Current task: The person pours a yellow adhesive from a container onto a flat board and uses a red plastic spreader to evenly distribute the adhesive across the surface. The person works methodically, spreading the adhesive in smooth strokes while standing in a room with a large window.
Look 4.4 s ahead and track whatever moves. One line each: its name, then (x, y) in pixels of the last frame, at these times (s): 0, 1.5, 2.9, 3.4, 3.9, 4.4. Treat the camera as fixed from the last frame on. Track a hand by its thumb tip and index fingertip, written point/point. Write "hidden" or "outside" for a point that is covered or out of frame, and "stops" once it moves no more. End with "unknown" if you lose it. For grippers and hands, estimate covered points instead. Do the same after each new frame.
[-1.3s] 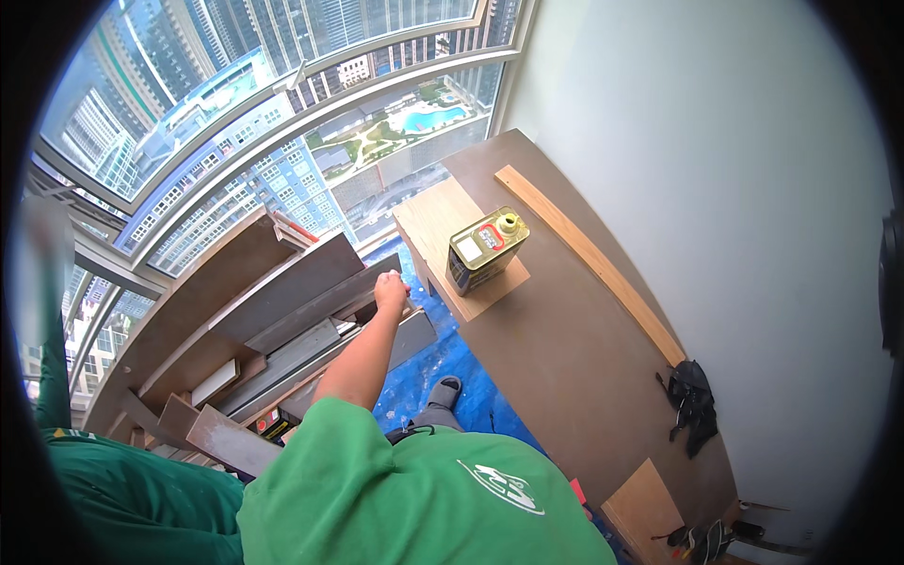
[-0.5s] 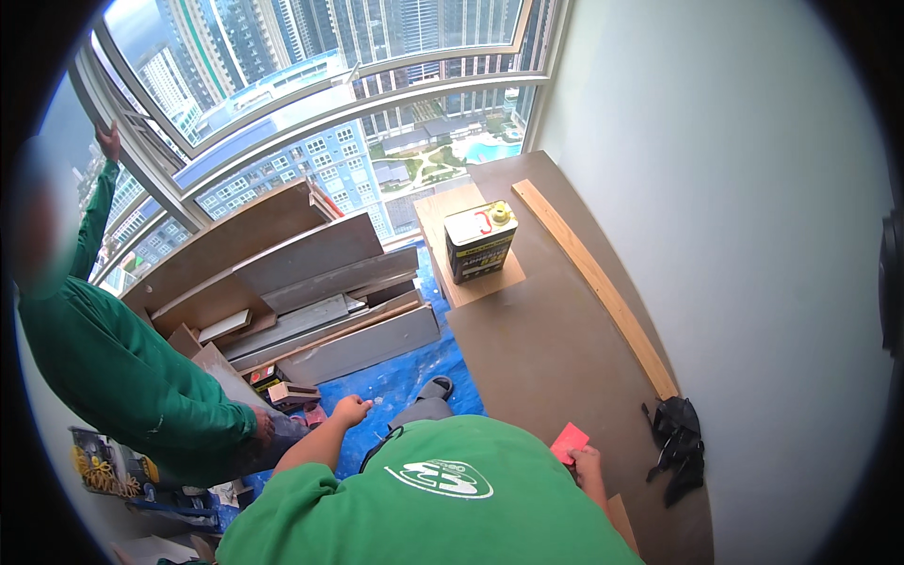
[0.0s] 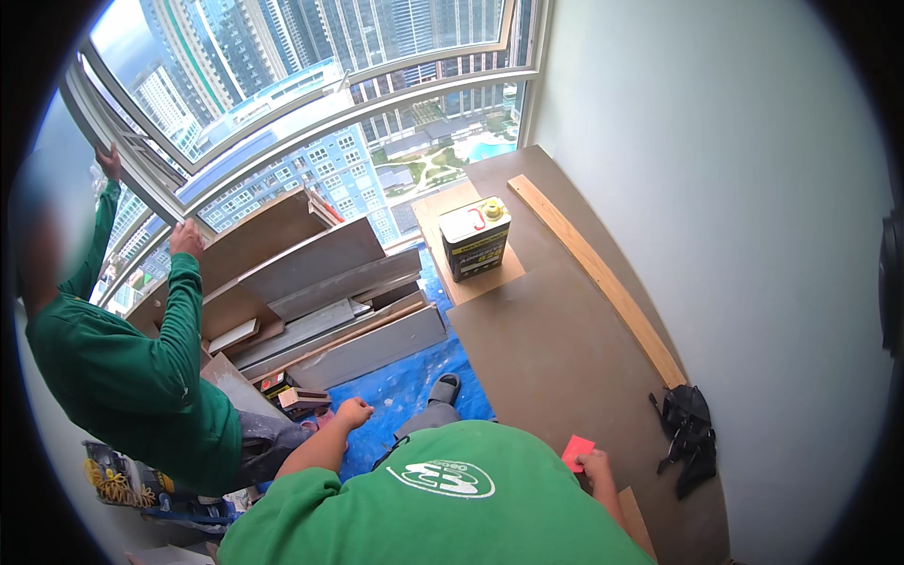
red plastic spreader: (578, 453) (593, 463) (610, 458) (612, 471) (608, 477) (602, 465)
left hand: (374, 408)/(367, 413) (382, 415)/(375, 416) (396, 376)/(394, 380) (434, 205)/(415, 188) (422, 381)/(409, 402) (402, 407)/(393, 411)
right hand: (577, 458)/(577, 457) (591, 457)/(583, 468) (602, 460)/(597, 469) (604, 471)/(600, 481) (597, 477)/(592, 489) (597, 462)/(594, 471)

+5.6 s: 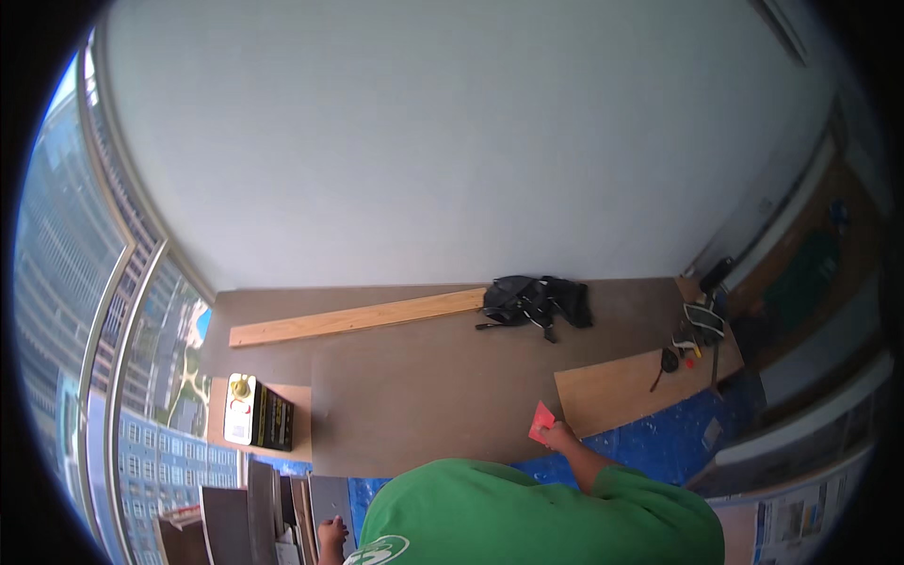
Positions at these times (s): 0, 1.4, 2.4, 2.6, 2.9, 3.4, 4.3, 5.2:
black and gold adhesive can: (258, 414) (260, 404) (346, 407) (426, 406) (485, 392) (504, 380) (488, 370) (444, 381)
red plastic spreader: (542, 424) (530, 497) (561, 522) (579, 505) (590, 487) (589, 513) (583, 507) (586, 475)
left hand: (339, 490)/(337, 496) (286, 428)/(252, 425) (322, 424)/(305, 380) (381, 426)/(379, 374) (437, 416)/(450, 360) (460, 397)/(475, 344) (453, 385)/(469, 332) (405, 399)/(409, 343)
right hand: (536, 426)/(545, 435) (520, 500)/(532, 507) (556, 526)/(564, 535) (575, 509)/(581, 516) (587, 490)/(591, 496) (585, 514)/(588, 523) (579, 509)/(580, 517) (583, 481)/(580, 485)

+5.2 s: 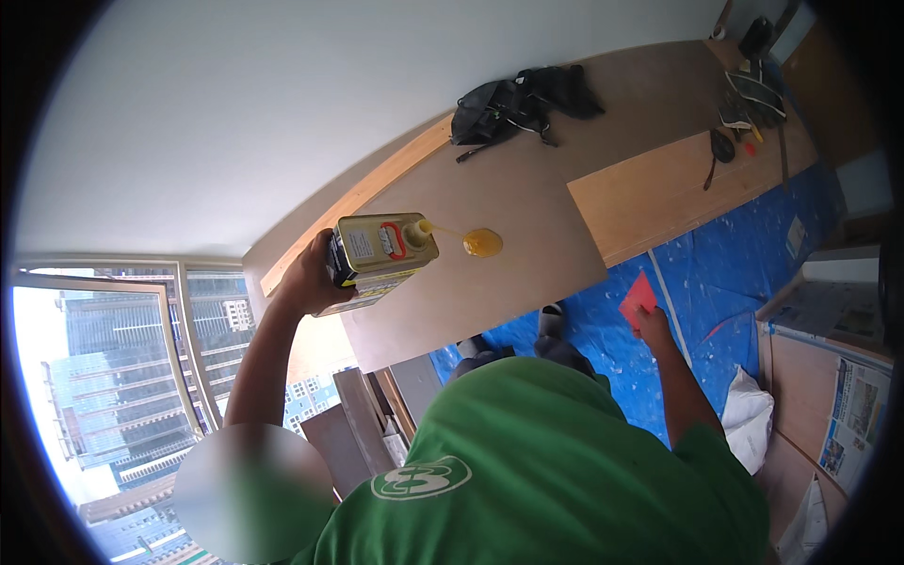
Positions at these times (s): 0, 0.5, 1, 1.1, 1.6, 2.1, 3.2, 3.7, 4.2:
black and gold adhesive can: (376, 260) (368, 265) (334, 258) (329, 257) (336, 288) (288, 331) (282, 340) stops
red plastic spreader: (638, 299) (480, 259) (428, 248) (428, 250) (367, 279) (420, 241) (472, 215) (492, 249) (548, 278)
left hand: (353, 294)/(335, 236) (348, 300)/(329, 250) (319, 298)/(298, 252) (315, 300)/(295, 254) (323, 321)/(301, 281) (300, 352)/(278, 347) (371, 352)/(362, 343) (427, 271)/(425, 268) (502, 266)/(500, 266)
right hand: (635, 308)/(634, 312) (481, 261)/(481, 251) (434, 240)/(433, 232) (435, 242)/(434, 233) (368, 267)/(367, 263) (425, 236)/(429, 229) (481, 219)/(471, 208) (495, 253)/(513, 239) (549, 285)/(570, 276)

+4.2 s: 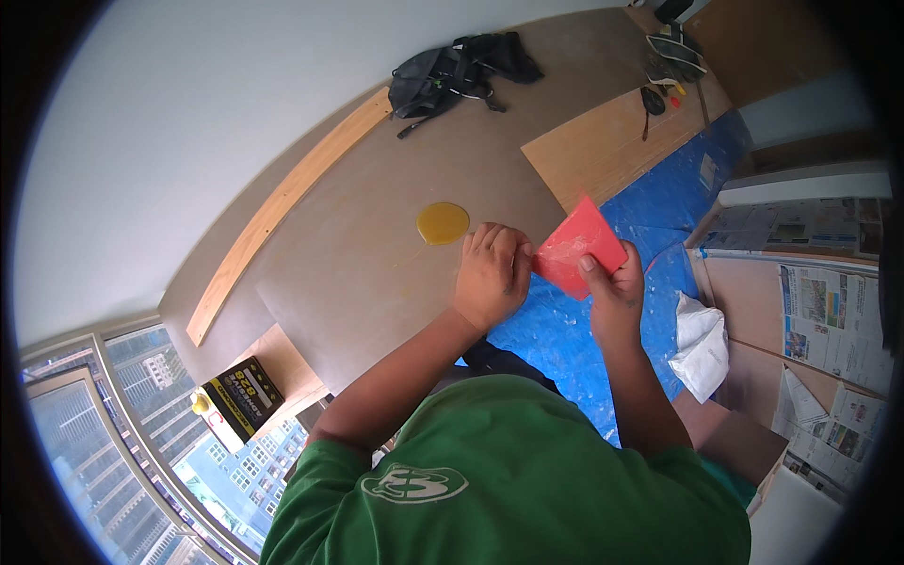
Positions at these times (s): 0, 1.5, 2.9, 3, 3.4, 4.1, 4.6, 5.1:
red plastic spreader: (579, 249) (649, 283) (524, 235) (501, 241) (486, 218) (422, 184) (464, 154) (493, 158)
left hand: (522, 245)/(519, 247) (528, 356)/(538, 339) (346, 245)/(337, 222) unknown
right hand: (588, 255)/(598, 242) (656, 290)/(660, 280) (527, 235)/(525, 230) (505, 243)/(505, 240) (488, 229)/(494, 231) (428, 178)/(425, 183) (476, 169)/(469, 155) (495, 170)/(498, 166)

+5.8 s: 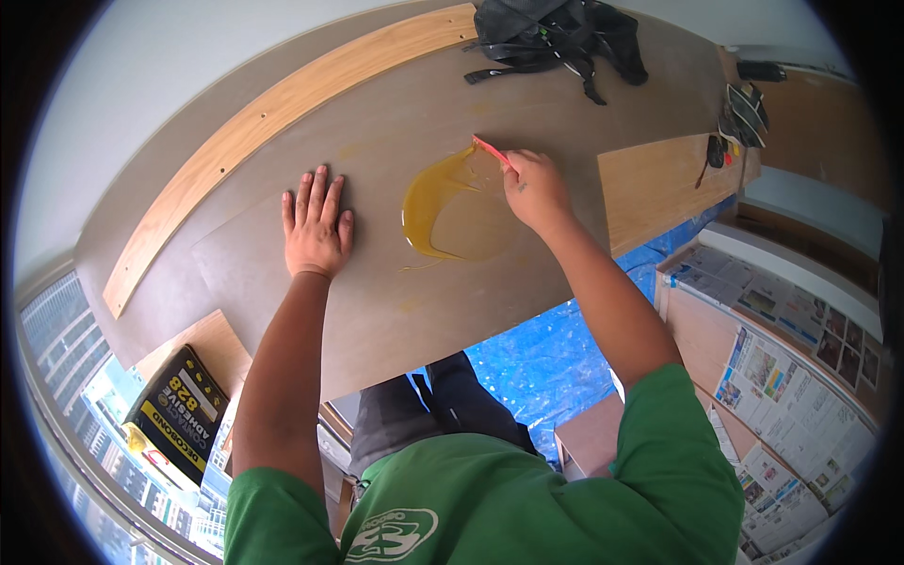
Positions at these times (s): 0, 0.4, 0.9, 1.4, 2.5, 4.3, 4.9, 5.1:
red plastic spreader: (492, 151) (475, 222) (582, 135) (588, 155) (591, 123) (585, 119) (539, 129) (559, 122)
right hand: (509, 172)/(506, 166) (505, 218)/(486, 209) (586, 159)/(586, 146) (589, 172)/(589, 172) (593, 136)/(594, 137) (588, 131)/(589, 131) (552, 143)/(553, 141) (568, 136)/(570, 137)

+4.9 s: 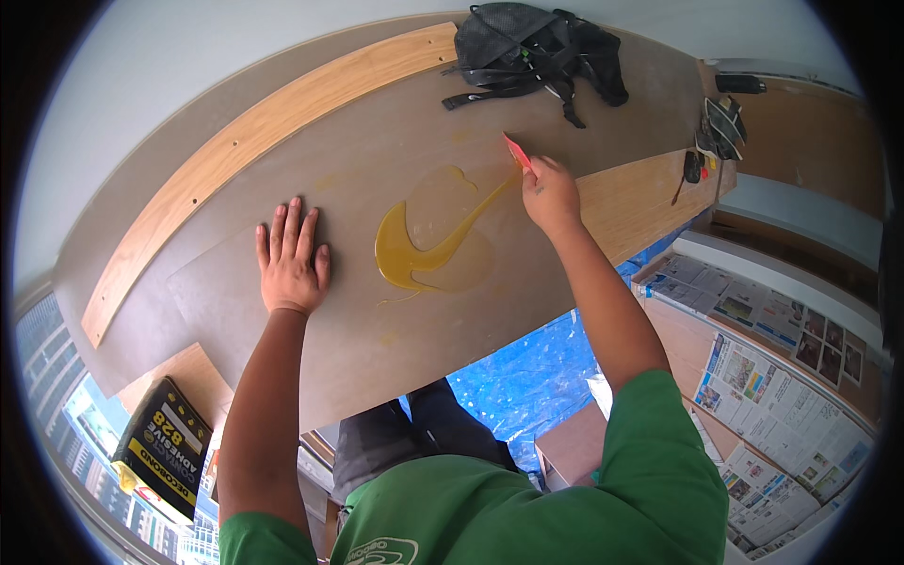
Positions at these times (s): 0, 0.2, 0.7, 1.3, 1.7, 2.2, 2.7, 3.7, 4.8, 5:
red plastic spreader: (518, 154) (539, 147) (507, 150) (556, 179) (574, 206) (577, 187) (567, 182) (535, 209) (520, 235) (537, 208)
right hand: (531, 169)/(532, 166) (547, 162)/(549, 162) (517, 168)/(518, 167) (551, 204)/(553, 190) (569, 223)/(569, 216) (580, 204)/(579, 197) (568, 197)/(567, 193) (554, 227)/(553, 216) (528, 254)/(528, 251) (545, 229)/(543, 227)

